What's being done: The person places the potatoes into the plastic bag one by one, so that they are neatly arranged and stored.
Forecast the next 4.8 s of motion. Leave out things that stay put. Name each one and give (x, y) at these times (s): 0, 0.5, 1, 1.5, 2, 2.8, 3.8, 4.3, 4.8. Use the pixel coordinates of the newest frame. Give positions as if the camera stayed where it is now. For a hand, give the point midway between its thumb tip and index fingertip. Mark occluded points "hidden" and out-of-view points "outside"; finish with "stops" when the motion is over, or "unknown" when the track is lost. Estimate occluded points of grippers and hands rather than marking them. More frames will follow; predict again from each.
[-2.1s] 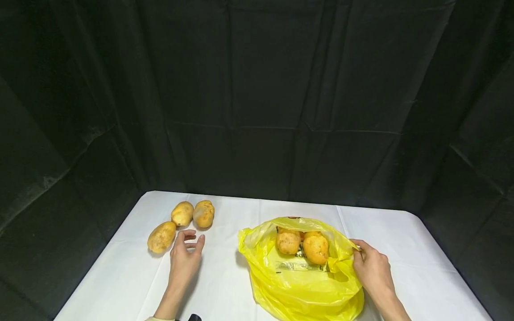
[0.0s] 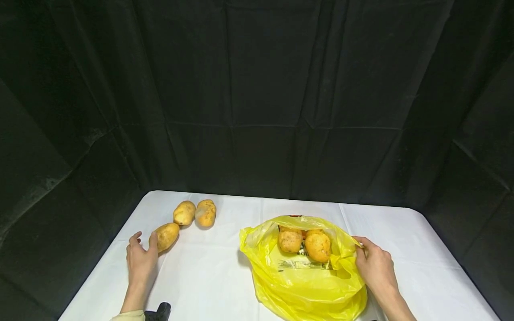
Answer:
large yellow-brown potato: (166, 236) (166, 236) (167, 238) (169, 240) (170, 242) (179, 240) (203, 239) (221, 239) (234, 243)

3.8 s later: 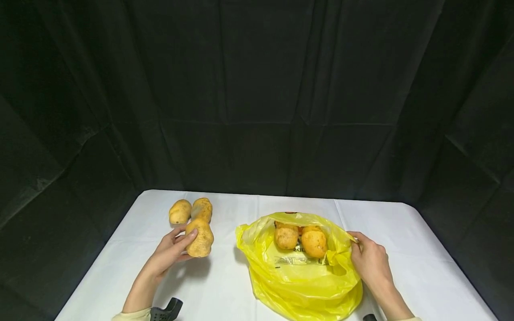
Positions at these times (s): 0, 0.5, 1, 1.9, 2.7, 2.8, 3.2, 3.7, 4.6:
large yellow-brown potato: (199, 238) (217, 237) (230, 241) (241, 238) (255, 238) (258, 238) (266, 240) (278, 244) (295, 253)
left hand: (209, 225) (226, 225) (239, 228) (251, 225) (264, 225) (266, 225) (274, 226) (285, 230) (302, 238)

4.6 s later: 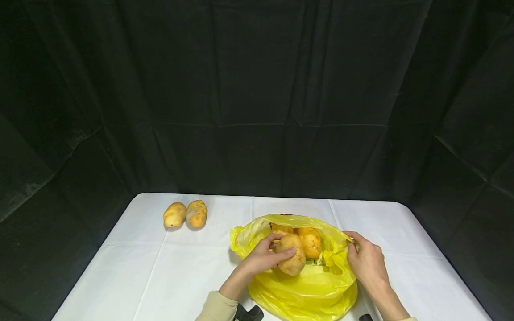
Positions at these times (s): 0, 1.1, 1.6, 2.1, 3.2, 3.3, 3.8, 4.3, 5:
large yellow-brown potato: (291, 254) (312, 269) (318, 271) (323, 271) stops
left hand: (297, 239) (317, 254) (322, 256) (325, 256) (318, 252) (316, 251) (296, 242) (285, 239) (261, 225)

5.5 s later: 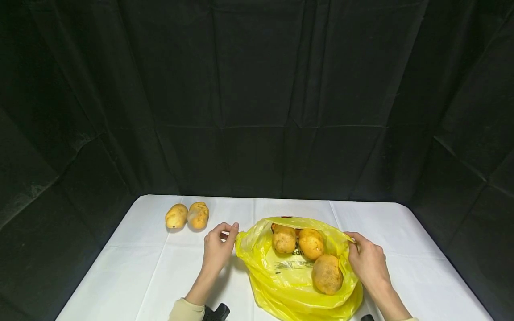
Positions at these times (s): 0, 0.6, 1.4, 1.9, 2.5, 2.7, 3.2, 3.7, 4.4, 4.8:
left hand: (248, 225) (232, 226) (215, 226) (207, 223) (208, 219) (209, 217) (210, 216) (209, 208) (215, 202) (215, 202)

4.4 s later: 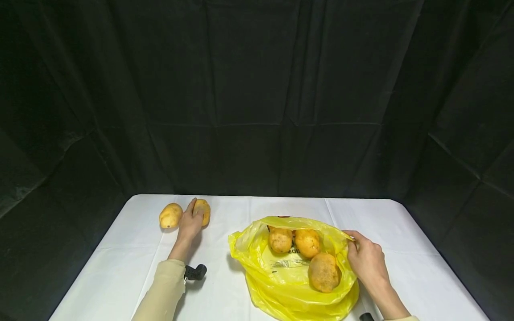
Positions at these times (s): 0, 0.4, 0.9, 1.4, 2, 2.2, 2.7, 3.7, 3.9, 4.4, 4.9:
yellow potato with a gray patch: (202, 213) (199, 213) (199, 214) (197, 213) (200, 213) (202, 212) (203, 216) (211, 227) (215, 229) (224, 232) (237, 238)
left hand: (210, 202) (210, 202) (209, 204) (206, 203) (208, 203) (210, 202) (211, 204) (220, 214) (224, 216) (233, 218) (245, 223)

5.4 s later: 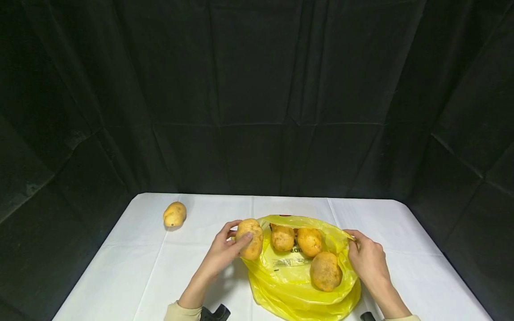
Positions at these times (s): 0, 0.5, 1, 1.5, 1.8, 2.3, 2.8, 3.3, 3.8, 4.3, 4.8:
yellow potato with a gray patch: (250, 239) (254, 240) (260, 242) (267, 246) (272, 250) (283, 256) (293, 263) (298, 267) stops
left hand: (256, 223) (261, 224) (267, 226) (275, 230) (279, 233) (290, 241) (299, 247) (304, 252) (303, 251) (299, 250) (289, 248)

